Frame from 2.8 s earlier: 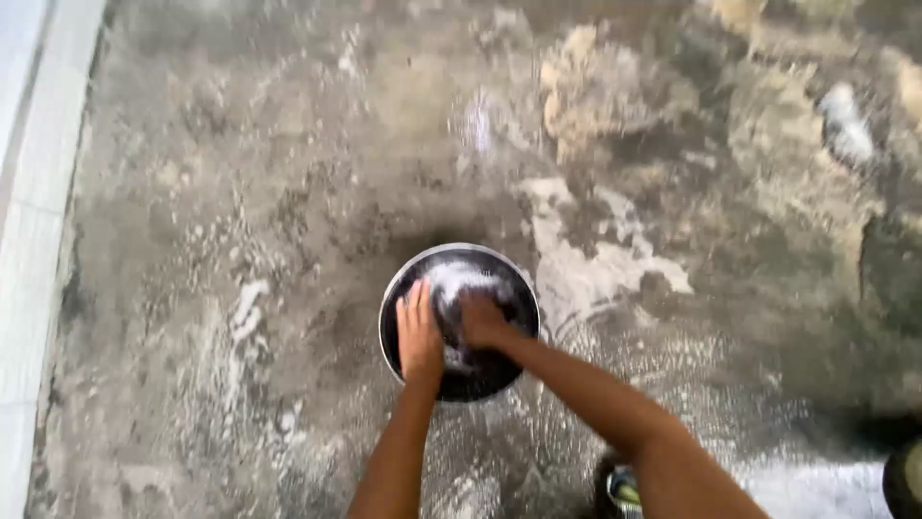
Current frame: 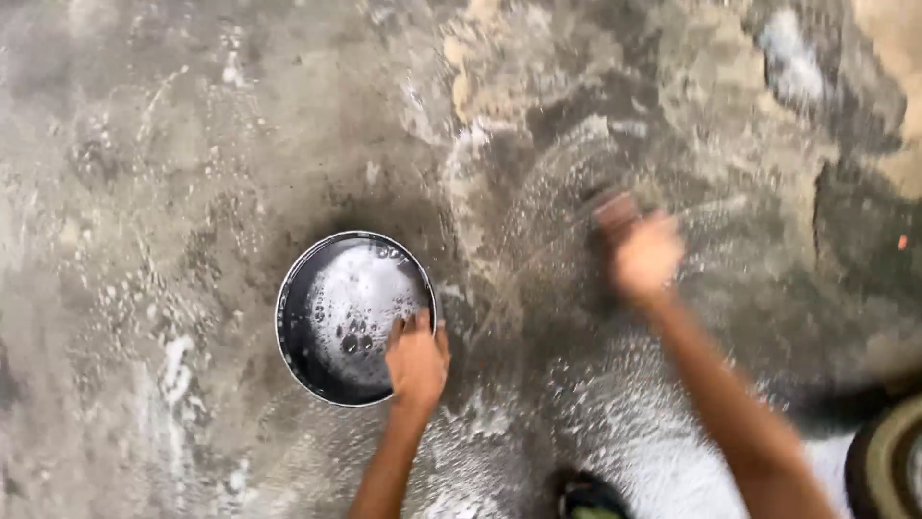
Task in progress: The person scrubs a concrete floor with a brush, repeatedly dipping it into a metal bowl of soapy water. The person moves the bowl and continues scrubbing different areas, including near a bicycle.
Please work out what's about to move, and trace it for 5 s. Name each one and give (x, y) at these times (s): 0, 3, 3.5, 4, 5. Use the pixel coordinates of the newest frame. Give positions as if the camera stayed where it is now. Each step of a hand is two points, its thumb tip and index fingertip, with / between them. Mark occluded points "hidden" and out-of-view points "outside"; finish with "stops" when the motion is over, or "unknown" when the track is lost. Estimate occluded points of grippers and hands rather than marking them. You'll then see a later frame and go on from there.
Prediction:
round dark metal bowl: (356, 319) (353, 328) (360, 327) (391, 306) (241, 361)
hand scrub brush: (612, 231) (499, 211) (549, 250) (412, 318) (242, 354)
left hand: (441, 333)/(430, 322) (437, 291)/(422, 298) (297, 296)/(295, 279) (327, 319)/(324, 309) (184, 383)/(166, 374)
right hand: (639, 245)/(654, 231) (501, 231)/(493, 197) (529, 264)/(552, 229) (429, 337)/(415, 306) (256, 375)/(259, 339)

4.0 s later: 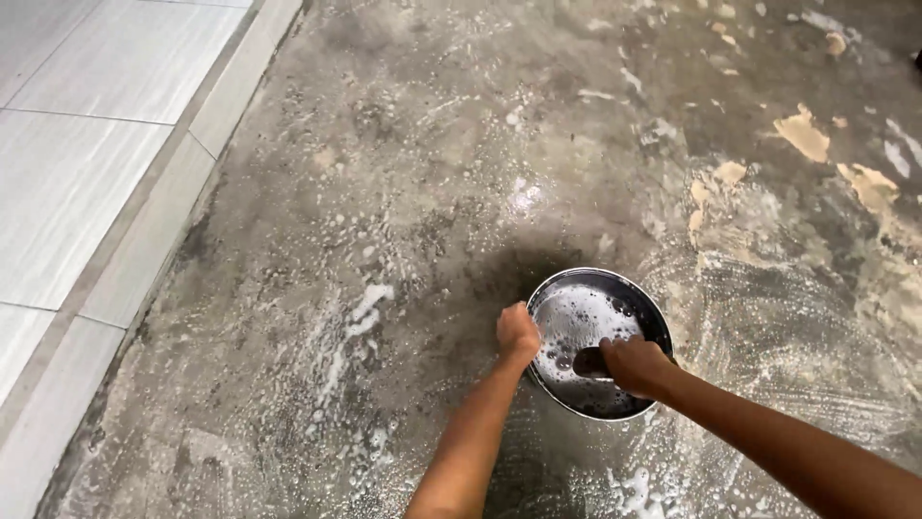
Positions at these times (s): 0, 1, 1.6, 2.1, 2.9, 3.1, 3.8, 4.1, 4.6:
round dark metal bowl: (598, 343) (456, 325) (443, 321) (438, 330) (438, 279) (438, 279) (439, 273) stops
hand scrub brush: (602, 362) (454, 320) (571, 337) (586, 270) (611, 289) (626, 236) (554, 264) (685, 321) (600, 355)
left hand: (528, 327)/(528, 318) (402, 320)/(386, 305) (413, 290)/(400, 267) (520, 312)/(480, 273) (484, 321)/(501, 268) (483, 323)/(501, 265) (489, 317)/(507, 268) (491, 314)/(508, 266) (495, 310)/(506, 265)
right hand: (613, 384)/(610, 352) (458, 344)/(474, 315) (558, 349)/(568, 323) (576, 287)/(583, 272) (610, 281)/(627, 293) (621, 248)/(628, 233) (568, 265)/(579, 252) (686, 332)/(697, 323) (659, 373)/(638, 357)

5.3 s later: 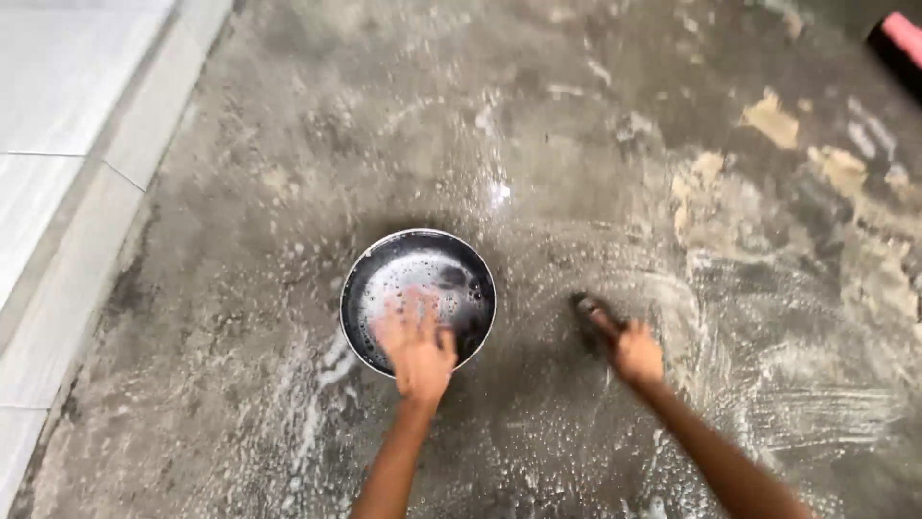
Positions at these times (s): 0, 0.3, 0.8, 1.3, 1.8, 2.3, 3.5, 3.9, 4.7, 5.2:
round dark metal bowl: (418, 303) (418, 303) (416, 289) (502, 226) (584, 168) (554, 186) (567, 178) (571, 178) (611, 156) (600, 159)
hand scrub brush: (599, 323) (584, 251) (469, 280) (561, 223) (639, 166) (602, 158) (711, 146) (691, 222) (758, 194) (869, 271)
left hand: (447, 324)/(428, 290) (390, 341)/(331, 332) (380, 340)/(361, 335) (433, 270)/(424, 267) (496, 205)/(489, 203) (517, 192)/(491, 175) (533, 176)/(516, 157) (535, 181)/(516, 159) (661, 176)/(643, 140) (641, 197)/(645, 144)
right hand: (601, 343)/(613, 334) (570, 288)/(595, 255) (455, 294)/(476, 277) (550, 231)/(565, 223) (649, 174)/(653, 171) (598, 156)/(589, 159) (720, 154)/(719, 135) (699, 230)/(691, 202) (746, 205)/(758, 197) (849, 280)/(872, 267)

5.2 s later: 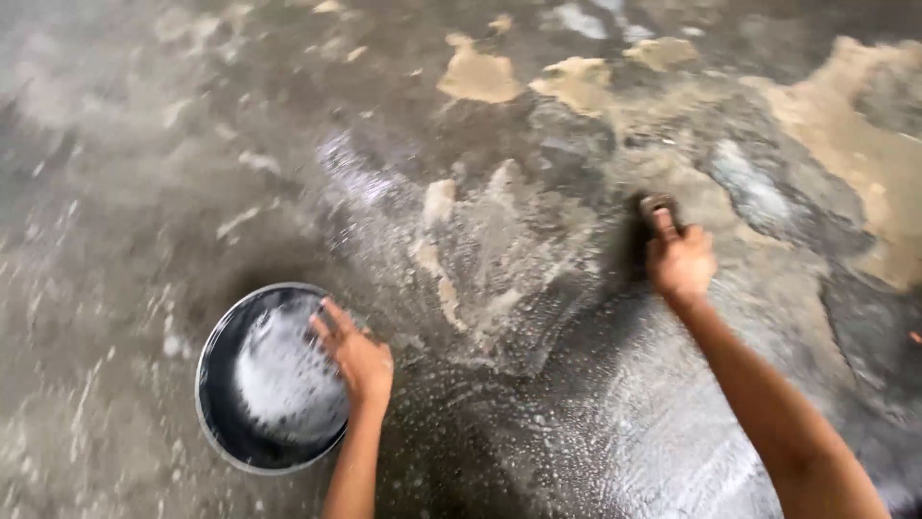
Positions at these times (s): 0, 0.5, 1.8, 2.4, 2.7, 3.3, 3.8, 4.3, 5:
round dark metal bowl: (282, 378) (283, 382) (285, 370) (288, 372) (278, 373) (299, 370) (301, 384) (404, 355) (542, 305)
hand scrub brush: (658, 228) (564, 255) (690, 216) (730, 232) (597, 293) (690, 254) (380, 339) (471, 320) (614, 294)
left hand: (376, 348)/(323, 306) (361, 329)/(325, 301) (355, 327)/(349, 335) (353, 326)/(354, 348) (352, 326)/(347, 346) (345, 349)/(335, 346) (291, 440)/(264, 444) (364, 410)/(337, 385) (478, 331)/(448, 292)
right hand: (646, 247)/(658, 223) (569, 260)/(569, 265) (672, 233)/(690, 225) (719, 244)/(718, 235) (606, 306)/(613, 296) (679, 267)/(716, 239) (364, 348)/(384, 307) (461, 337)/(473, 304) (636, 327)/(635, 287)

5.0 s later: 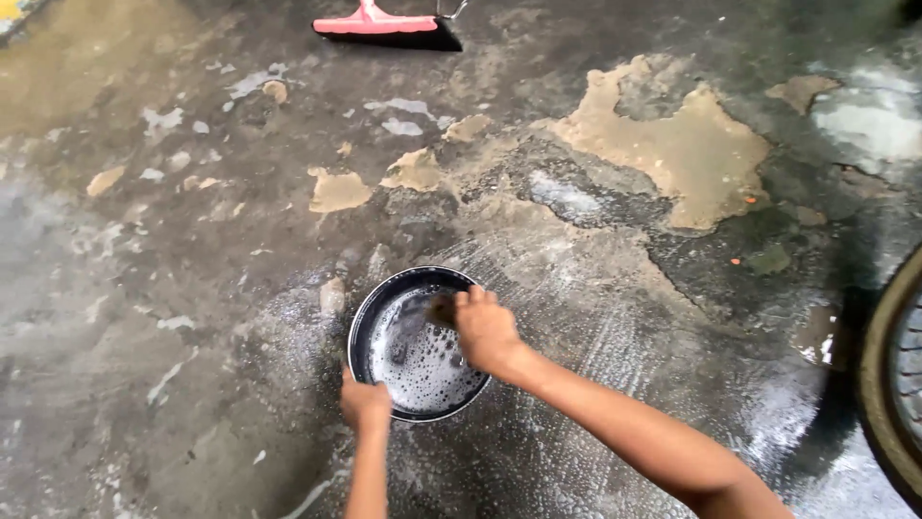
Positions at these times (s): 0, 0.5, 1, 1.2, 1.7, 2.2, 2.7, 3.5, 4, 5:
hand scrub brush: (451, 313) (430, 309) (536, 281) (563, 259) (543, 231) (529, 235) (510, 247) (537, 231) (613, 239) (623, 239)
left hand: (378, 389)/(343, 366) (422, 380)/(415, 357) (453, 368)/(429, 336) (453, 379)/(437, 363) (445, 363)/(454, 372) (441, 362)/(448, 370) (433, 363)/(440, 365) (446, 364)/(446, 366) (445, 357)/(441, 364) (437, 360)/(438, 361)
right hand: (477, 331)/(467, 300) (434, 328)/(438, 314) (528, 287)/(523, 264) (563, 261)/(564, 241) (544, 241)/(536, 214) (542, 237)/(552, 219) (510, 240)/(509, 253) (542, 236)/(540, 227) (610, 247)/(611, 226) (619, 252)/(615, 228)

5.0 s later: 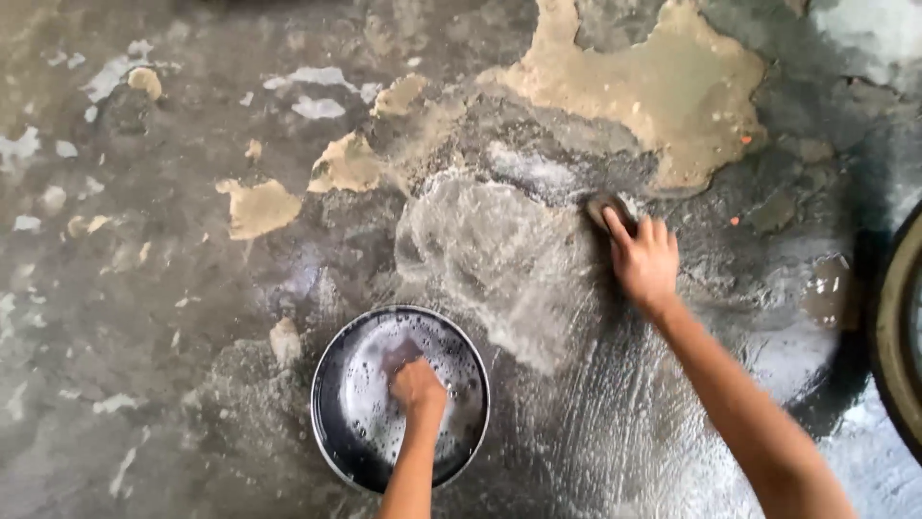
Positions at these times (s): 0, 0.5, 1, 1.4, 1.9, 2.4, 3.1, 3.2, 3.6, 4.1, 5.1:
round dark metal bowl: (401, 401) (401, 401) (401, 401) (401, 401) (401, 401) (401, 401) (424, 386) (431, 379) (355, 374) (295, 386) (267, 378)
hand scrub brush: (615, 223) (568, 206) (482, 186) (468, 270) (496, 299) (402, 287) (415, 365) (425, 379) (365, 345) (282, 347) (386, 231)
left hand: (425, 387)/(426, 386) (426, 391)/(431, 392) (421, 388)/(423, 395) (428, 388)/(423, 383) (431, 390)/(437, 394) (427, 386)/(427, 380) (363, 348)/(356, 330) (371, 335)/(374, 320) (313, 350)/(314, 332) (245, 385)/(243, 366) (253, 306)/(265, 318)
right hand: (612, 238)/(605, 213) (569, 206)/(575, 195) (482, 197)/(474, 171) (481, 273)/(476, 257) (503, 314)/(480, 300) (405, 311)/(397, 286) (421, 392)/(411, 347) (432, 399)/(416, 375) (365, 376)/(381, 339) (304, 361)/(255, 332) (401, 237)/(394, 227)

